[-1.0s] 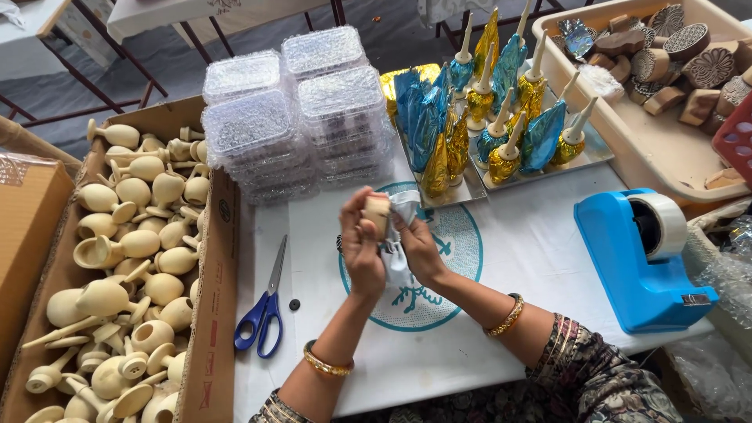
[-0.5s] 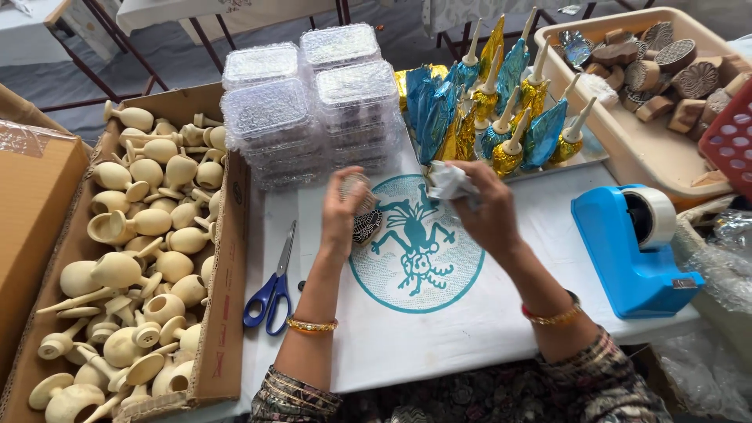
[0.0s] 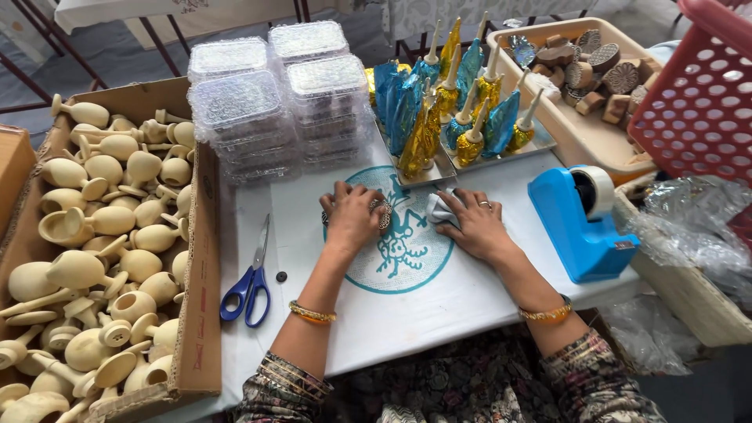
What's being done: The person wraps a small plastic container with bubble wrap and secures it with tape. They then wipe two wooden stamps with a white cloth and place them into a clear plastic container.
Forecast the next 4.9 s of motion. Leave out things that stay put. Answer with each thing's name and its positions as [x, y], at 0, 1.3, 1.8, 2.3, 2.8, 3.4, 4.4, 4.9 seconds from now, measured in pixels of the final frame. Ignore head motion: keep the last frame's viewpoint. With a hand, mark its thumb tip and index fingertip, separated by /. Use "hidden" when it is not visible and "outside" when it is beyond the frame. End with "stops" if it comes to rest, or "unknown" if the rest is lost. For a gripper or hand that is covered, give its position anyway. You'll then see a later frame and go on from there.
white cloth: [443, 210] [460, 217] stops
oval wooden stamp: [381, 213] [356, 231] [374, 214] [357, 234] [340, 254] [343, 247] hidden hidden
dark patterned wooden stamp: [328, 216] [341, 224] [350, 218] [334, 225] [326, 229] [328, 227] [350, 223] [364, 218]
left hand: [388, 209]/[384, 201] [348, 250]/[345, 198] [352, 250]/[349, 201] [334, 265]/[315, 210] outside outside unknown
right hand: [437, 231]/[439, 194] [361, 246]/[350, 198] [384, 240]/[356, 198] [362, 250]/[338, 215] [350, 242]/[336, 218] [363, 229]/[355, 216] [364, 258]/[348, 218] [358, 247]/[347, 212]

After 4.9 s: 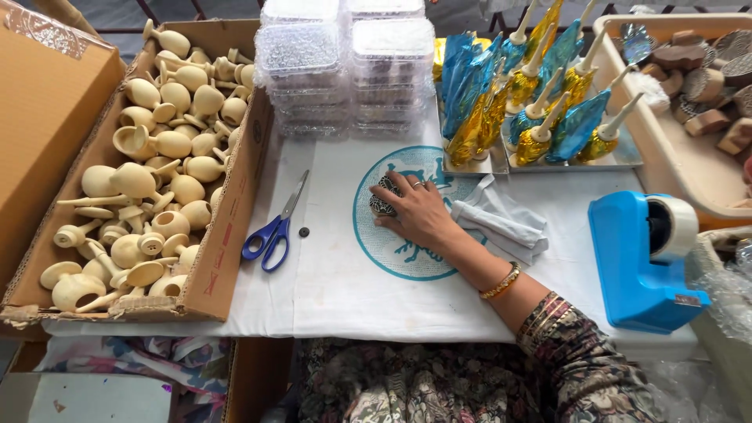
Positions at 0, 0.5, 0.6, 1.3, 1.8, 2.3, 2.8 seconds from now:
dark patterned wooden stamp: [384, 196] [410, 171] [410, 174] [369, 217] [351, 212] stops
clear hinged plastic container: hidden [343, 218] [352, 219] [389, 205] [377, 203] [368, 207] [376, 190]
right hand: [376, 224]/[373, 187] [390, 192]/[403, 156] [390, 192]/[404, 155] [373, 242]/[363, 208] [379, 231]/[369, 203] [405, 264]/[393, 216] [416, 236]/[422, 155]

